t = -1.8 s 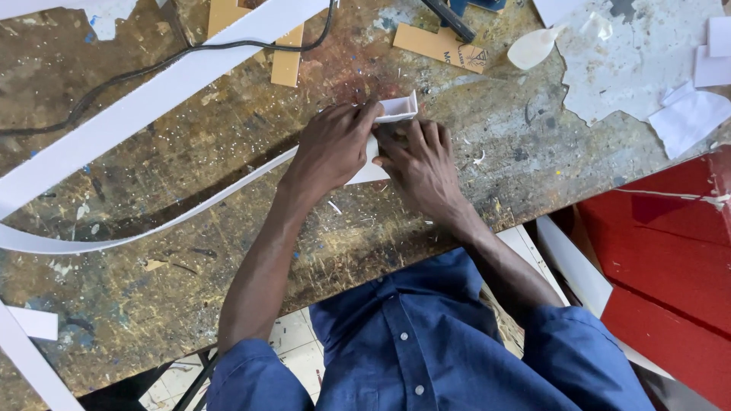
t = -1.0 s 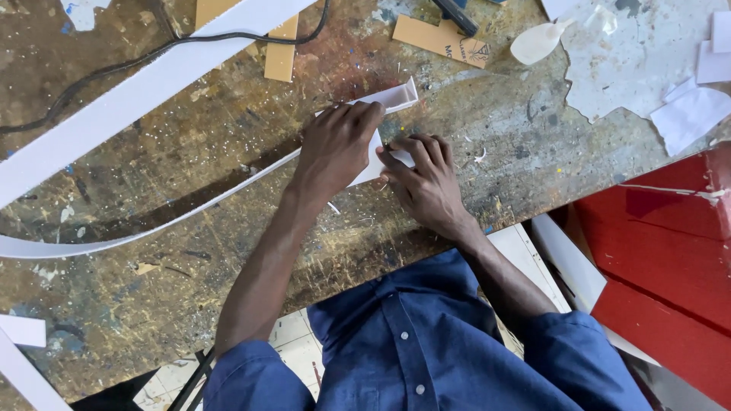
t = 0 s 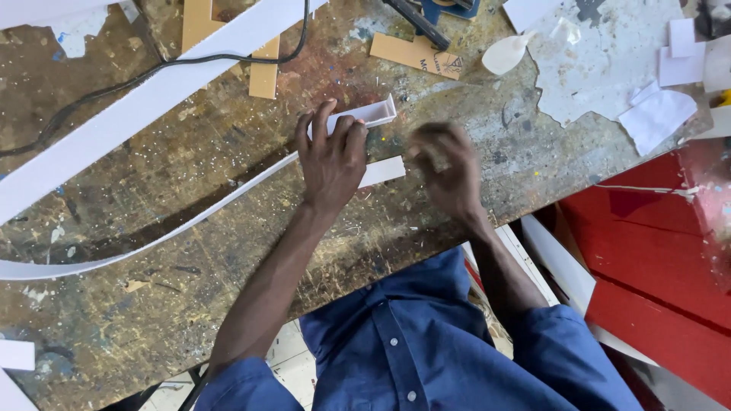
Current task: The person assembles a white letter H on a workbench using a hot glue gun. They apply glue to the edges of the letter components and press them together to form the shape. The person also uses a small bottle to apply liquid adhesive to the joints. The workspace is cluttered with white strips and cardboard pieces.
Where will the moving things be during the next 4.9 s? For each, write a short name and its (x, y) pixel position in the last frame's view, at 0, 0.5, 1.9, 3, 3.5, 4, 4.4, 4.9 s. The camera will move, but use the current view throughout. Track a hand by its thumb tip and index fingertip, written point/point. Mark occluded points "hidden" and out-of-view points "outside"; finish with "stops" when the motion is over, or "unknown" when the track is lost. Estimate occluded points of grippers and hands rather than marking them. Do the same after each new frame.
white letter H: (363, 146) (363, 144) (359, 130) (359, 129) (361, 134) (364, 141) stops
long curved white strip: (183, 228) (181, 222) (200, 166) (190, 176) (164, 204) (150, 231) (125, 248) (103, 262)
small translucent glue bottle: (505, 54) (468, 25) (381, 71) (382, 74) (513, 46) (530, 53) stops
black corded heating tongs: (411, 17) (411, 17) (411, 17) (411, 17) (411, 17) (411, 17) outside outside
left hand: (358, 122)/(360, 129) (354, 126)/(357, 133) (363, 127)/(362, 141) (365, 126)/(363, 136) (358, 120)/(360, 129) (352, 128)/(361, 130) (350, 138)/(357, 131) (350, 138)/(361, 129)
right hand: (412, 148)/(409, 139) (465, 45)/outside (369, 78)/(365, 50) (371, 87)/(360, 50) (490, 47)/(514, 32) (534, 81)/(573, 60) outside outside

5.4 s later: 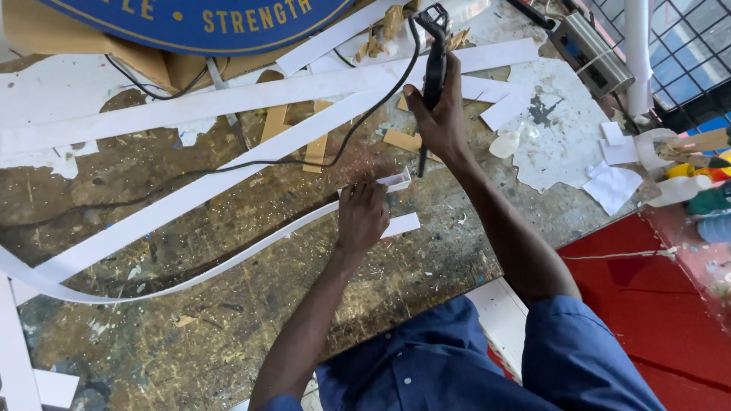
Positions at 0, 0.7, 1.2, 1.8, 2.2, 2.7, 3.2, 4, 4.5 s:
white letter H: (388, 204) (386, 204) (380, 207) (377, 210) (374, 209) (375, 199) (377, 194) (376, 185) (375, 181)
long curved white strip: (188, 282) (196, 279) (196, 278) (201, 276) (198, 272) (211, 259) (221, 241) (228, 230) (232, 226)
black corded heating tongs: (434, 75) (456, 105) (455, 126) (477, 138) (489, 138) (455, 152) (451, 179) (429, 159) (427, 159)
left hand: (375, 200)/(383, 189) (379, 197)/(383, 188) (371, 195)/(384, 185) (366, 202)/(383, 185) (361, 202)/(382, 187) (361, 189)/(365, 194) (364, 189)/(365, 186) (375, 181)/(370, 168) (374, 177)/(369, 164)
right hand: (405, 87)/(433, 53) (427, 122)/(441, 99) (429, 148)/(434, 124) (437, 164)/(442, 144) (440, 164)/(449, 116) (403, 176)/(400, 132) (403, 195)/(400, 134) (399, 164)/(400, 125) (393, 166)/(395, 121)

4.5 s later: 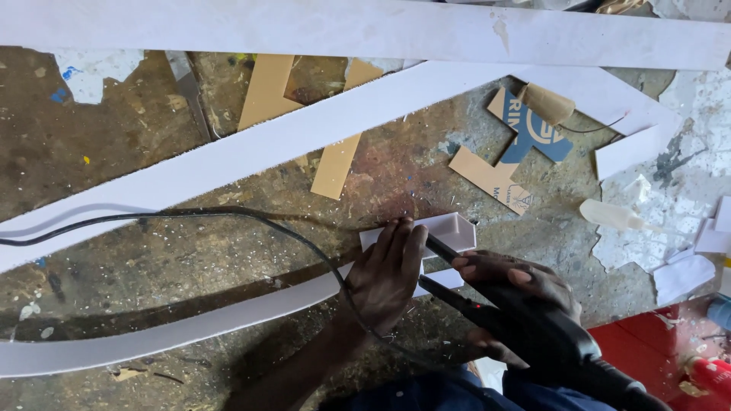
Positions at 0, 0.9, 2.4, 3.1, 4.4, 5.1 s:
white letter H: (421, 263) (423, 265) (412, 280) (407, 271) (407, 280) (402, 265)
long curved white strip: (188, 331) (188, 332) (84, 390) (87, 389) (87, 397) (90, 374)
black corded heating tongs: (539, 331) (529, 335) (468, 318) (483, 352) (499, 374) (500, 368)
left hand: (419, 247)/(419, 231) (418, 252)/(430, 223) (404, 261)/(412, 230) (412, 248)/(416, 212) (409, 260)/(412, 236) (412, 246)/(407, 232)
right hand: (488, 348)/(521, 275) (462, 349)/(496, 274) (438, 340)/(442, 285) (452, 376)/(458, 300) (465, 400)/(464, 306) (463, 396)/(465, 305)

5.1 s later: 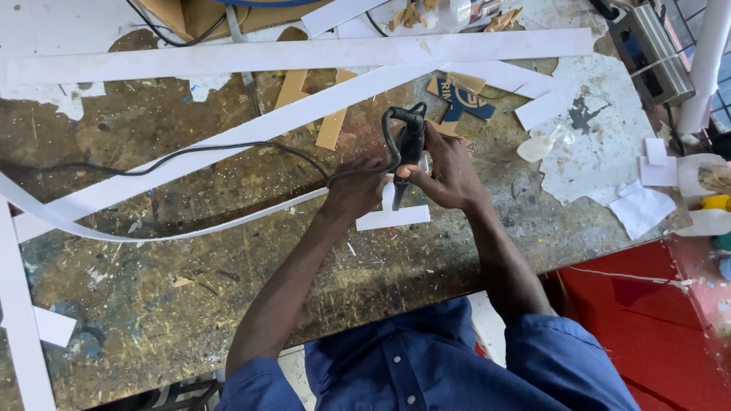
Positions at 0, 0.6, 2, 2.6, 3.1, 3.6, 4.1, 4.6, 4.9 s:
white letter H: (388, 196) (388, 194) (382, 209) (380, 210) (384, 204) (381, 189) (389, 194) (399, 202) (399, 202)
long curved white strip: (171, 239) (171, 238) (206, 242) (212, 246) (207, 247) (203, 236) (200, 234) (203, 218) (195, 221)
black corded heating tongs: (410, 143) (411, 142) (415, 98) stops
left hand: (393, 177)/(389, 170) (391, 176)/(386, 174) (376, 208)/(384, 201) (378, 208)/(386, 200) (382, 200)/(390, 194) (390, 183)/(397, 182) (389, 190)/(396, 194) (390, 193)/(398, 194) (390, 193)/(398, 185)
right hand: (394, 172)/(398, 136) (396, 168)/(398, 135) (415, 206)/(409, 203) (403, 213)/(396, 204) (408, 211)/(400, 200) (408, 201)/(404, 189) (426, 196)/(416, 193) (436, 189)/(422, 188) (411, 127)/(424, 94)

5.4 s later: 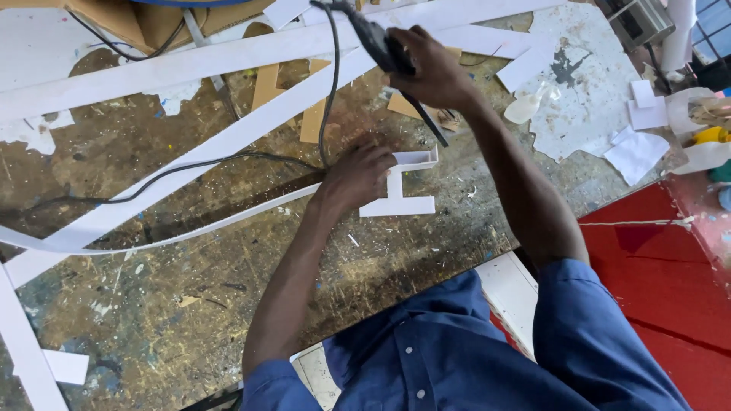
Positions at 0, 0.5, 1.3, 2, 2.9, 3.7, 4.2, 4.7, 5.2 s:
white letter H: (394, 185) (391, 178) (393, 181) (391, 183) (396, 182) (394, 161) (389, 150) (393, 174) (400, 188)
long curved white strip: (183, 236) (191, 242) (197, 242) (195, 243) (213, 225) (228, 197) (218, 194) (194, 231) (181, 249)
black corded heating tongs: (388, 53) (493, 81) (497, 83) (489, 97) (456, 136) (425, 100) (433, 129) (444, 144) (416, 129)
left hand: (380, 178)/(395, 169) (372, 174)/(383, 164) (374, 179)/(382, 165) (379, 176)/(388, 162) (384, 182)/(388, 173) (387, 154)/(390, 158) (384, 141)/(383, 155) (387, 163)/(383, 163) (419, 176)/(399, 151)
right hand: (387, 79)/(387, 37) (474, 112)/(478, 72) (472, 116)/(478, 81) (463, 128)/(456, 96) (419, 167)/(428, 118) (407, 140)/(415, 87) (409, 164)/(408, 114) (417, 168)/(414, 172) (385, 141)/(385, 147)

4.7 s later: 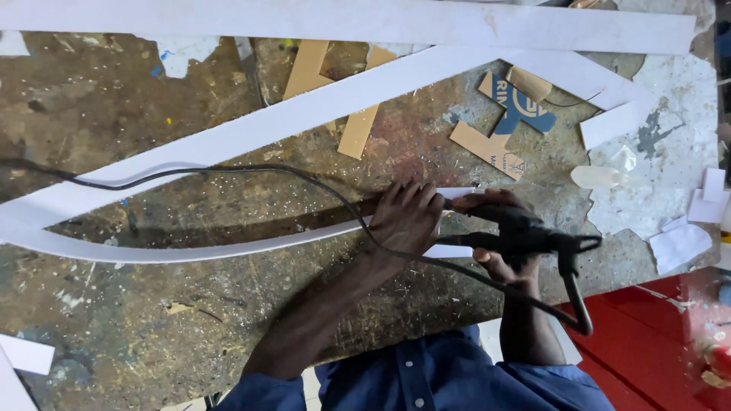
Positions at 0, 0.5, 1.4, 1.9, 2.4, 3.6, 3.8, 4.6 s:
white letter H: (436, 225) (434, 230) (429, 234) (428, 239) (429, 247) (427, 226) (425, 227) (421, 221)
long curved white strip: (194, 255) (172, 258) (155, 265) (164, 263) (164, 273) (179, 266) (194, 269) (215, 276)
black corded heating tongs: (516, 232) (507, 240) (508, 252) (498, 248) (500, 255) (501, 116) (505, 131) (505, 131)
left hand: (432, 209)/(429, 210) (461, 228)/(443, 188) (433, 211)/(448, 198) (443, 219)/(442, 216) (434, 221)/(447, 213) (420, 218)/(425, 207) (422, 217)/(424, 211) (422, 228)/(422, 228)
right hand: (481, 257)/(466, 241) (472, 251)/(458, 236) (483, 287)/(463, 240) (483, 284)/(465, 234) (477, 286)/(462, 237) (500, 150)/(505, 127) (452, 219)/(459, 207) (451, 219)/(455, 213)

